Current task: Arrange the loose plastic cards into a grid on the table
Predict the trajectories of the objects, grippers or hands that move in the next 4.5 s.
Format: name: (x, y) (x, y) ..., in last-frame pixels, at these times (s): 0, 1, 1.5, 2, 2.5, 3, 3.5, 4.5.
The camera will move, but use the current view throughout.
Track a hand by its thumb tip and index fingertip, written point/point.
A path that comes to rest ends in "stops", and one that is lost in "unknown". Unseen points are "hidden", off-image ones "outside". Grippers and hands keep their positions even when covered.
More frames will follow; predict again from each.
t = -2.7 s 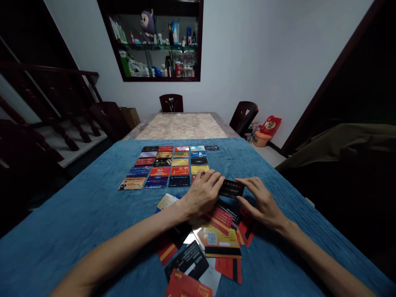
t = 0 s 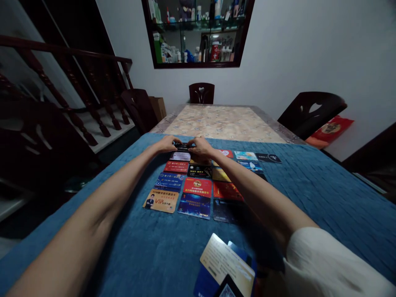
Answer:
black and gold card with cream back: (226, 263) (226, 263) (226, 263) (226, 263) (226, 263) (228, 268) (222, 257) (239, 250)
left hand: (175, 150)/(182, 145) (174, 149)/(179, 145) (179, 147)/(181, 149) (196, 178)/(201, 182) (218, 259)/(231, 257) (212, 274)/(230, 263) (212, 273)/(218, 260) (215, 262)/(224, 230)
right hand: (189, 149)/(186, 146) (190, 150)/(188, 146) (199, 151)/(196, 152) (214, 169)/(209, 172) (231, 212)/(228, 214) (237, 263)/(230, 253) (232, 278)/(227, 259) (251, 258)/(243, 249)

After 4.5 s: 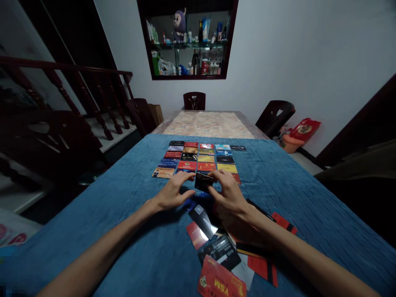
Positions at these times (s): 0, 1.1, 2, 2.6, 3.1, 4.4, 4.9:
black and gold card with cream back: (204, 182) (203, 183) (200, 192) (201, 195) (201, 194) (207, 195) (199, 182)
left hand: (193, 191)/(198, 176) (190, 187)/(197, 180) (191, 188)/(196, 186) (192, 189)/(197, 187) (191, 189)/(196, 185) (196, 203)/(203, 185) (191, 188)/(195, 178)
right hand: (210, 185)/(206, 182) (211, 190)/(206, 173) (211, 197)/(203, 182) (211, 200)/(204, 187) (214, 202)/(203, 186) (216, 204)/(213, 189) (210, 189)/(206, 179)

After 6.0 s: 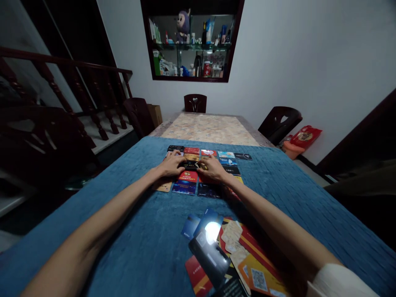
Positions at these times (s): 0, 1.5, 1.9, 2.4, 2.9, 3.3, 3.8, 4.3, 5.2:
dark navy card with QR code: (209, 254) (209, 254) (209, 254) (209, 254) (209, 254) (210, 259) (211, 259) (210, 257) (207, 223)
left hand: (183, 168)/(186, 165) (185, 167)/(189, 168) (186, 166)/(190, 166) (192, 193)/(197, 191) (197, 252)/(211, 238) (194, 259)/(210, 246) (198, 260)/(209, 248) (202, 264)/(206, 252) (197, 226)/(201, 223)
right hand: (197, 169)/(198, 165) (199, 169)/(196, 169) (201, 168)/(197, 167) (210, 185)/(207, 184) (216, 238)/(212, 232) (216, 247)/(212, 240) (215, 257)/(209, 248) (215, 259)/(209, 249) (222, 232)/(213, 230)

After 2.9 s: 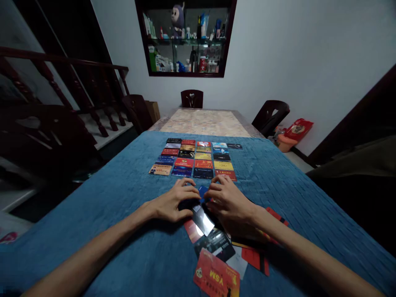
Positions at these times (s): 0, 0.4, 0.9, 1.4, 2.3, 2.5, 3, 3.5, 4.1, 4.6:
dark navy card with QR code: (202, 219) (202, 220) (203, 220) (202, 218) (200, 195) (201, 192) (200, 192) (200, 194) (201, 187) (204, 178)
left hand: (192, 214)/(203, 204) (190, 220)/(202, 210) (193, 220)/(201, 212) (195, 222)/(199, 214) (191, 195)/(195, 196) (189, 194)/(195, 191) (190, 195)/(197, 188) (189, 195)/(196, 187) (188, 190)/(195, 178) (195, 183)/(201, 168)
right hand: (206, 205)/(203, 201) (207, 211)/(204, 207) (205, 218)/(201, 212) (205, 218)/(201, 213) (212, 201)/(205, 200) (212, 200)/(204, 195) (212, 197)/(203, 188) (208, 202)/(204, 188) (213, 194)/(208, 181) (213, 185)/(209, 171)

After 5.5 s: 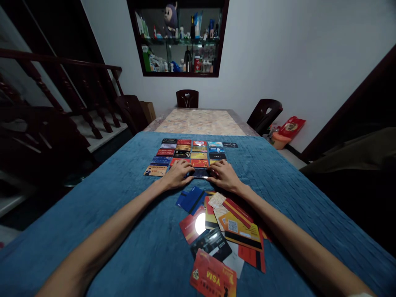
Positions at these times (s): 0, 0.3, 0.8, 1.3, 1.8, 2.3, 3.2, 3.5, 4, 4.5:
beige-gold patterned card: (217, 200) (217, 200) (217, 200) (217, 200) (217, 200) (217, 200) (217, 200) (219, 202) (222, 205) (226, 208)
yellow card with QR code: (240, 229) (240, 229) (240, 229) (240, 229) (240, 229) (240, 229) (238, 228) (237, 218) (241, 209) (240, 205)
red card with gold stripe: (238, 212) (238, 212) (238, 212) (238, 212) (238, 212) (238, 212) (236, 209) (240, 200) (247, 194) hidden
left hand: (193, 177)/(195, 173) (193, 178)/(195, 174) (193, 178)/(195, 174) (193, 177)/(196, 175) (195, 177)/(198, 175) (205, 184)/(209, 181) (217, 212)/(227, 206) (217, 212)/(226, 209) (240, 227)/(233, 210) (224, 217)/(222, 207)
right hand: (207, 179)/(206, 171) (207, 179)/(206, 172) (207, 179)/(206, 172) (206, 178)/(206, 172) (206, 177)/(206, 172) (213, 176)/(211, 172) (230, 230)/(222, 202) (237, 215)/(232, 198) (244, 200)/(238, 192) (236, 207)/(227, 198)

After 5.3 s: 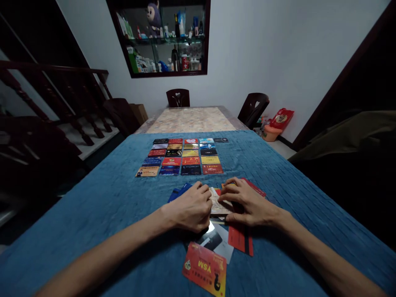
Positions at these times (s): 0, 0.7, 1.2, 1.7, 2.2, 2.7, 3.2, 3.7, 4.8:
beige-gold patterned card: (217, 202) (217, 200) (217, 194) (216, 190) (215, 189) (215, 188) (213, 187) (205, 190) (149, 185)
left hand: (209, 215)/(208, 210) (205, 199)/(207, 203) (204, 194)/(213, 190) (201, 191)/(210, 185) (199, 189)/(210, 183) (200, 190)/(210, 182) (203, 193)/(211, 180) (195, 195)/(202, 179) (141, 190)/(152, 178)
right hand: (223, 221)/(219, 206) (230, 200)/(218, 198) (229, 196)/(217, 188) (227, 194)/(218, 184) (226, 193)/(220, 182) (226, 190)/(221, 181) (225, 192)/(219, 178) (216, 196)/(211, 182) (157, 193)/(160, 184)

